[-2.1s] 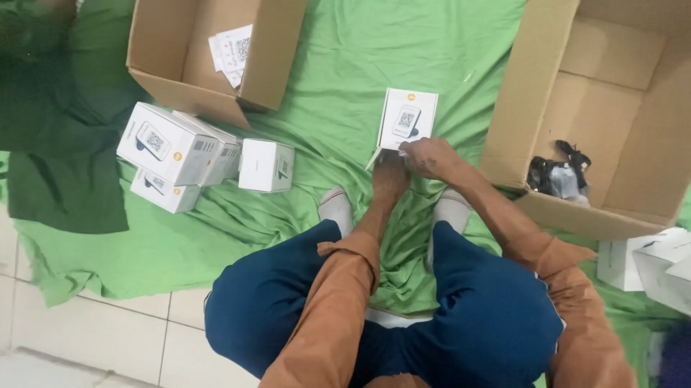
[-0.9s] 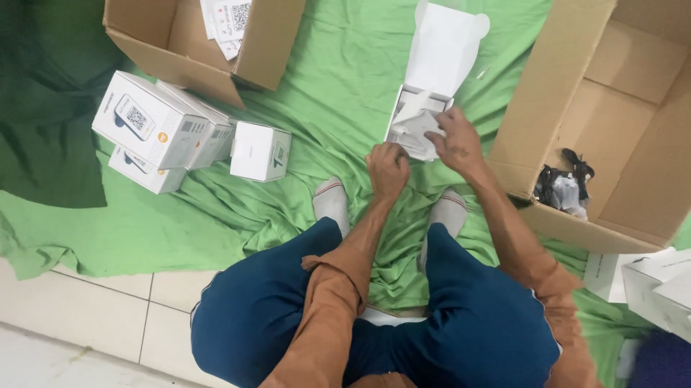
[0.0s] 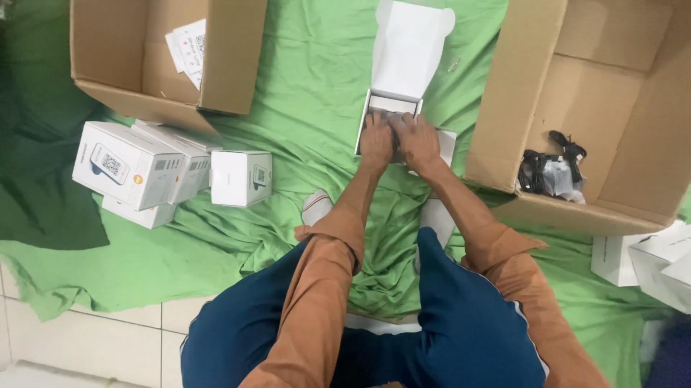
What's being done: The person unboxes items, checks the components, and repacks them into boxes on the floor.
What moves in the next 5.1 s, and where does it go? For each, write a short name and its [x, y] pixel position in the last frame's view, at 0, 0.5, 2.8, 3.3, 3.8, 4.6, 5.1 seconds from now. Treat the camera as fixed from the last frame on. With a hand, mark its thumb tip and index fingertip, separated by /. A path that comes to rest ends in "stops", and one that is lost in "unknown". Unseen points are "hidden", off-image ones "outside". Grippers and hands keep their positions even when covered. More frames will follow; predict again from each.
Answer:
white product box with QR device picture: [391, 121] [391, 121] [391, 121] [391, 121] [391, 121] [356, 139] [365, 137]
white cardboard insert: [445, 149] [445, 149] [445, 149] [445, 149] [445, 149] [414, 140] [418, 137]
small accessory in translucent wrapper: [392, 121] hidden [469, 161] stops
left hand: [389, 133]/[386, 125] [451, 137]/[448, 112] unknown
right hand: [401, 141]/[392, 120] [455, 137]/[463, 97] [317, 228]/[333, 206] [289, 261]/[288, 235] [405, 376]/[410, 367] [357, 168]/[381, 138] [376, 163]/[391, 145]

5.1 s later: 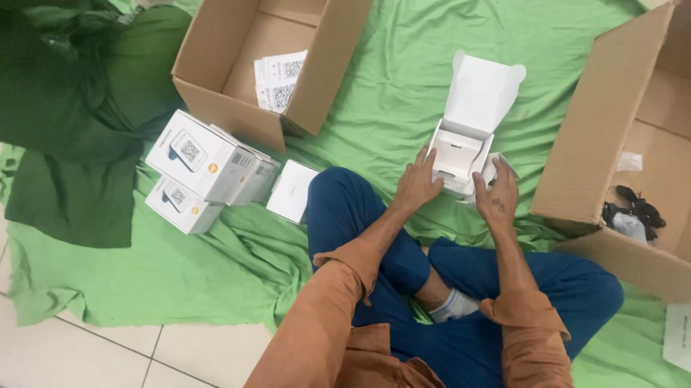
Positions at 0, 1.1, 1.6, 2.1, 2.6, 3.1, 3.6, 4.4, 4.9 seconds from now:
white product box with QR device picture: [459, 153] [458, 166] [464, 169] [456, 178] [458, 180] [457, 182] [459, 179] [495, 175] [483, 182]
white cardboard insert: [499, 169] [459, 163] [465, 172] [454, 183] [451, 184] [457, 176] [462, 182] hidden hidden
left hand: [442, 179]/[431, 148] [423, 187]/[425, 159] [420, 171]/[440, 160] [429, 184]/[432, 172] [433, 164]/[429, 135] [436, 163]/[432, 140] [435, 133]/[434, 118] [436, 167]/[437, 138] [427, 183]/[428, 164]
right hand: [476, 175]/[494, 158] [453, 165]/[445, 141] [458, 216]/[467, 167] [455, 203]/[455, 173] [453, 214]/[444, 182] [450, 211]/[456, 179] [508, 139]/[501, 126] [477, 193]/[507, 159] [465, 226]/[475, 174]

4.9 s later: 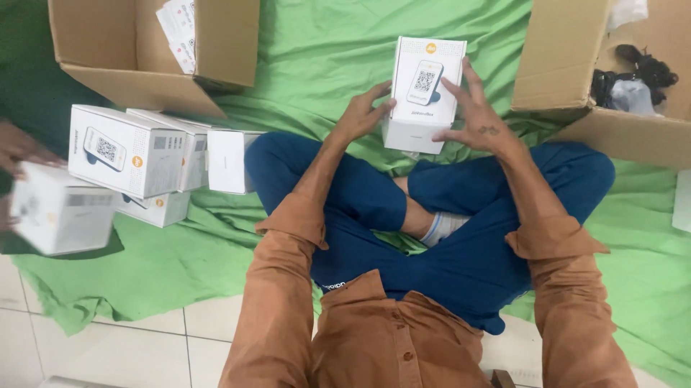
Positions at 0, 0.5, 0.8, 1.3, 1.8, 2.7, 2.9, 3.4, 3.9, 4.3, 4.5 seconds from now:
white product box with QR device picture: [424, 95] [427, 66] [428, 58] [427, 61] outside hidden hidden hidden hidden hidden hidden
white product box with QR device picture: [229, 161] [229, 161] [229, 161] [229, 161] [229, 161] [229, 161] [229, 161] [214, 154] [441, 44] [446, 93] [453, 84]
left hand: [391, 100]/[389, 76] [392, 69]/[386, 37] [395, 69]/[385, 30] [394, 74]/[381, 39] [651, 104]/outside [489, 155]/[490, 107] [250, 197]/[230, 185] [226, 192]/[203, 183] [366, 89]/[385, 62] [380, 90]/[400, 84] [387, 96]/[403, 80]
right hand: [440, 142]/[442, 76] [462, 92]/[463, 38] [459, 89]/[463, 34] [442, 86]/[476, 29] [652, 143]/outside [613, 151]/[656, 134] [311, 149]/[308, 101] [199, 151]/[211, 116] [400, 94]/[409, 37] [415, 150]/[409, 122] [425, 137]/[418, 120]

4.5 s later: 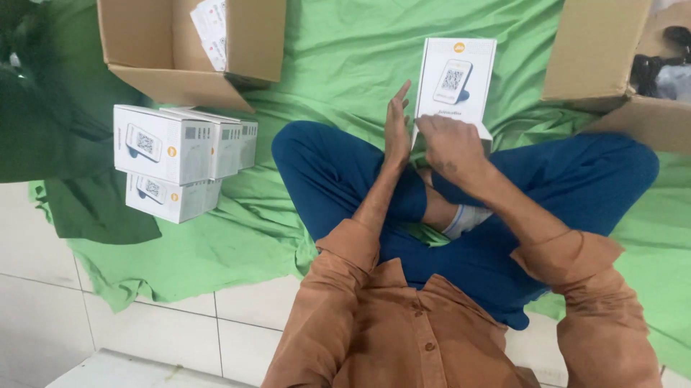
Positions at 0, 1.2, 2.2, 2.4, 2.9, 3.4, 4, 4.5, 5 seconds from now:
white product box with QR device picture: [456, 86] [439, 87] [437, 78] [438, 74] [433, 72] [446, 86] [436, 86] [442, 85] [442, 85]
white cardboard insert: hidden [417, 109] [417, 109] [417, 109] [417, 109] [448, 96] [453, 88] [443, 85] [443, 85]
black cable with wrapped charger: hidden hidden [414, 81] [416, 81] [422, 93] [482, 54] [517, 103] [676, 87] outside
left hand: [391, 101]/[409, 85] [442, 136]/[437, 105] [417, 121]/[417, 111] [414, 120]/[416, 109] [422, 124]/[417, 101] [430, 94]/[428, 70] [442, 106]/[458, 51] [671, 71]/outside [690, 84]/outside
right hand: [429, 139]/[421, 122] [442, 79]/[446, 57] [411, 89]/[434, 79] [430, 82]/[442, 63] [427, 106]/[436, 76] [474, 77]/[490, 62] [506, 120]/[519, 111] outside [675, 99]/outside

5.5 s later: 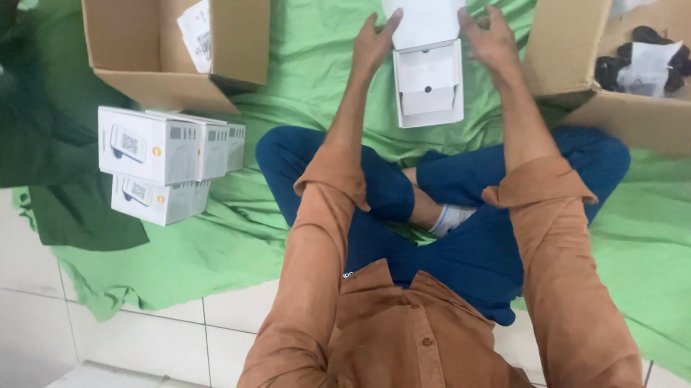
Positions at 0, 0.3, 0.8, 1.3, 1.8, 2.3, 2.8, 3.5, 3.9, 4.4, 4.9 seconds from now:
white product box with QR device picture: [428, 75] [427, 80] [431, 84] [430, 89] [432, 63] [430, 65] [429, 64] [422, 71] [427, 19] [422, 18] [419, 21]
white cardboard insert: [428, 78] [427, 85] [423, 110] hidden hidden hidden hidden hidden hidden hidden hidden
left hand: [399, 15]/[371, 13] [396, 39]/[392, 20] [396, 89]/[396, 66] [401, 83]/[399, 64] [401, 66]/[401, 36] [400, 73]/[398, 23] [393, 76]/[397, 31] [400, 79]/[388, 44] [388, 52]/[379, 18] [387, 18]/outside [382, 14]/outside
right hand: [463, 17]/[485, 3] [461, 27]/[472, 13] [453, 91]/[471, 53] [452, 93]/[465, 47] [454, 60]/[469, 19] [454, 70]/[461, 21] [457, 76]/[446, 31] [444, 121]/[446, 46] [455, 53]/outside [457, 12]/outside [454, 17]/outside

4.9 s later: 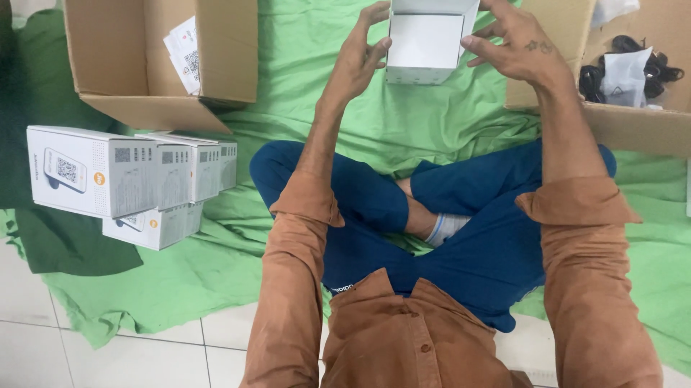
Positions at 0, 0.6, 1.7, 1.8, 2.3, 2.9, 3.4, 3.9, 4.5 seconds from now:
white product box with QR device picture: [89, 172] [89, 172] [89, 172] [89, 172] [89, 172] [89, 172] [105, 140] [452, 78] [430, 76]
left hand: [389, 39]/outside [400, 65]/[393, 43] outside outside [496, 146]/[524, 90] [79, 260]/[46, 259] [82, 210]/[60, 170] [425, 90]/[418, 90] [405, 108]/[404, 102]
right hand: [465, 42]/outside [435, 73]/[449, 44] outside outside [670, 151]/outside [145, 194]/[135, 141] [188, 188]/[204, 90] [472, 76]/[494, 36] [449, 54]/[484, 20]

